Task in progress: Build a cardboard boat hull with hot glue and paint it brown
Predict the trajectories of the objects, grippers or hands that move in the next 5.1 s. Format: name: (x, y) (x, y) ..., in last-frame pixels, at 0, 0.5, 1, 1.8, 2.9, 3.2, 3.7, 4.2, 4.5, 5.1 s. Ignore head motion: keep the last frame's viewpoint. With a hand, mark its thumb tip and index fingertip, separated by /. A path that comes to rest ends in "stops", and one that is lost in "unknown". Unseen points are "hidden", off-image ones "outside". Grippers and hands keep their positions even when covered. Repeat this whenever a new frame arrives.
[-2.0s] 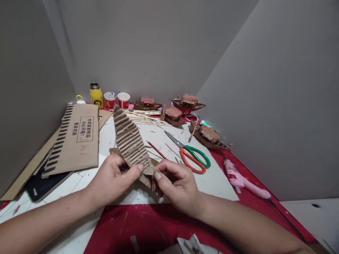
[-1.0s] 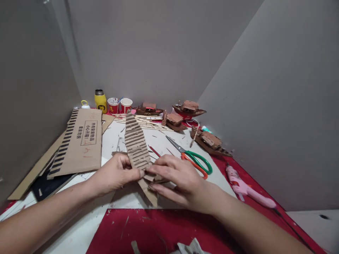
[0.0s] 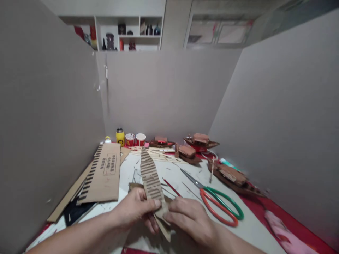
leaf-shaped corrugated cardboard piece: (154, 189) (139, 167) (149, 176) (173, 197) (150, 179) (159, 188) (160, 193) (160, 194) (162, 193) (156, 186)
left hand: (165, 202)/(164, 216) (153, 182)/(149, 187) (160, 196)/(156, 201) (159, 219)/(161, 228) (161, 194)/(157, 197) (164, 207)/(163, 210) (165, 215)/(163, 219) (165, 215)/(165, 220) (165, 220)/(164, 225) (167, 205)/(164, 203)
right hand: (174, 228)/(164, 220) (193, 250)/(181, 251) (183, 197)/(178, 197) (167, 212)/(162, 212) unknown

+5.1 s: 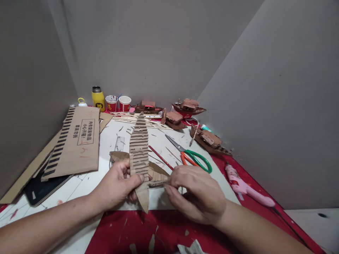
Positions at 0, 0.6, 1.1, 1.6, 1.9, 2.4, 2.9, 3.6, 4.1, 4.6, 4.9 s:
leaf-shaped corrugated cardboard piece: (139, 158) (148, 170) (147, 171) (142, 165) (142, 165) (134, 151) (128, 147) (135, 148) (137, 156) (138, 161) (137, 156)
left hand: (151, 177)/(148, 174) (150, 195)/(158, 172) (157, 197)/(158, 172) (153, 181)/(149, 174) (154, 182)/(150, 177) (145, 166)/(145, 165) (146, 168)/(145, 173) (137, 153)/(134, 159) (145, 166)/(142, 181) (146, 168)/(149, 183) (146, 164)/(142, 180)
right hand: (169, 183)/(168, 190) (148, 171)/(154, 172) (158, 168)/(159, 171) (153, 176)/(150, 171) (153, 176)/(149, 178) (158, 194)/(158, 200) (149, 172)/(150, 169) (155, 163)/(155, 156) (145, 173)/(143, 170) (146, 173)/(143, 176) (147, 177)/(144, 181)

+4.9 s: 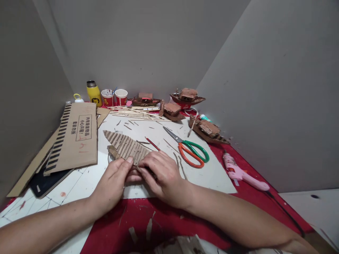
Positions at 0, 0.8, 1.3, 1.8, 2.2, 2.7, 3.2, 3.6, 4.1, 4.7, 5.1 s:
leaf-shaped corrugated cardboard piece: (131, 149) (132, 152) (128, 144) (129, 147) (132, 148) (127, 145) (128, 142) (136, 146) (132, 147) (131, 141) (119, 140)
left hand: (139, 156)/(137, 171) (140, 157)/(137, 165) (135, 152)/(135, 158) (137, 156)/(137, 161) (139, 157)/(137, 163) (138, 152)/(133, 162) (136, 149)/(139, 160) (139, 157)/(145, 165) (137, 152)/(136, 168) (139, 153)/(139, 161) (134, 150)/(136, 158)
right hand: (141, 168)/(139, 172) (144, 183)/(140, 187) (146, 177)/(144, 180) (140, 165)/(138, 165) (140, 166)/(138, 170) (138, 179)/(134, 183) (143, 181)/(138, 181) (141, 168)/(137, 168) (141, 180)/(136, 183) (140, 165)/(142, 171) (140, 157)/(138, 166)

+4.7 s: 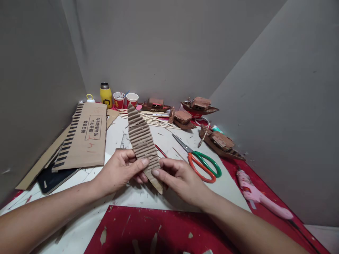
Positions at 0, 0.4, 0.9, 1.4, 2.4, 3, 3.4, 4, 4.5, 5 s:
leaf-shaped corrugated cardboard piece: (144, 146) (131, 143) (129, 156) (120, 153) (110, 158) (129, 152) (129, 151) (123, 143) (129, 149) (130, 156)
left hand: (152, 160)/(150, 167) (147, 156)/(147, 164) (146, 168)/(150, 180) (147, 163)/(146, 173) (140, 159)/(140, 152) (151, 159)/(148, 170) (150, 160)/(150, 165) (145, 155)/(141, 156) (149, 156)/(146, 170) (147, 165)/(145, 177)
right hand: (151, 173)/(152, 179) (152, 164)/(148, 173) (150, 167)/(151, 178) (154, 166)/(151, 170) (160, 167)/(163, 163) (149, 183)/(145, 186) (153, 186)/(148, 190) (158, 231)/(158, 232) (152, 183)/(149, 181) (150, 181)/(149, 185)

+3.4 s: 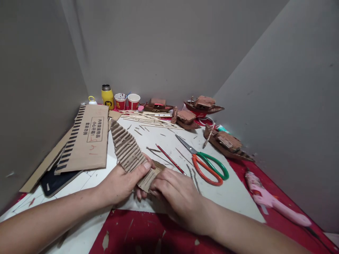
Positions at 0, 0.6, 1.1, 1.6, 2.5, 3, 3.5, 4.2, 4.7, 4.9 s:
leaf-shaped corrugated cardboard piece: (131, 154) (124, 145) (131, 151) (132, 159) (133, 151) (134, 155) (134, 152) (132, 145) (144, 168) (140, 159)
left hand: (153, 163)/(153, 168) (147, 157)/(143, 158) (151, 158)/(148, 173) (150, 168)/(147, 181) (151, 160)/(148, 172) (153, 168)/(148, 176) (150, 163)/(145, 175) (153, 165)/(151, 176) (151, 180)/(149, 186) (149, 171)/(149, 179)
right hand: (156, 190)/(150, 194) (162, 240)/(162, 239) (155, 187)/(152, 185) (153, 184)/(152, 189) (160, 199)/(154, 201) (154, 187)/(151, 186) (151, 202)/(147, 205) (151, 176)/(155, 179) (155, 180)/(156, 187) (160, 175)/(154, 182)

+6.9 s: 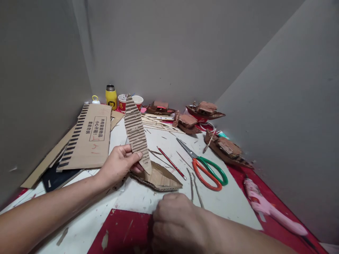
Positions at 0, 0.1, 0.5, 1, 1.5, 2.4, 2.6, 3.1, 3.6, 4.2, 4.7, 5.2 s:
leaf-shaped corrugated cardboard piece: (137, 134) (137, 135) (139, 142) (134, 153) (129, 146) (127, 166) (127, 172) (121, 147) (128, 146) (123, 144) (127, 149) (128, 144)
left hand: (148, 154)/(144, 157) (150, 156)/(145, 158) (154, 167)/(152, 173) (155, 171)/(153, 177) (150, 164)/(151, 170) (152, 179)/(156, 177) (151, 176)/(157, 179) (148, 165)/(145, 168) (152, 170)/(150, 174) (146, 164)/(142, 166) (151, 167)/(149, 175) (146, 168)/(149, 163)
right hand: (153, 245)/(161, 245) (160, 207)/(157, 212) (157, 180)/(153, 177) (156, 181)/(151, 181) (163, 174)/(160, 167) (160, 178)/(157, 183) (160, 178)/(157, 180) (164, 197)/(160, 203) (158, 184)/(154, 182) (153, 213)/(151, 218) (159, 187)/(156, 183) (173, 200)/(161, 205)

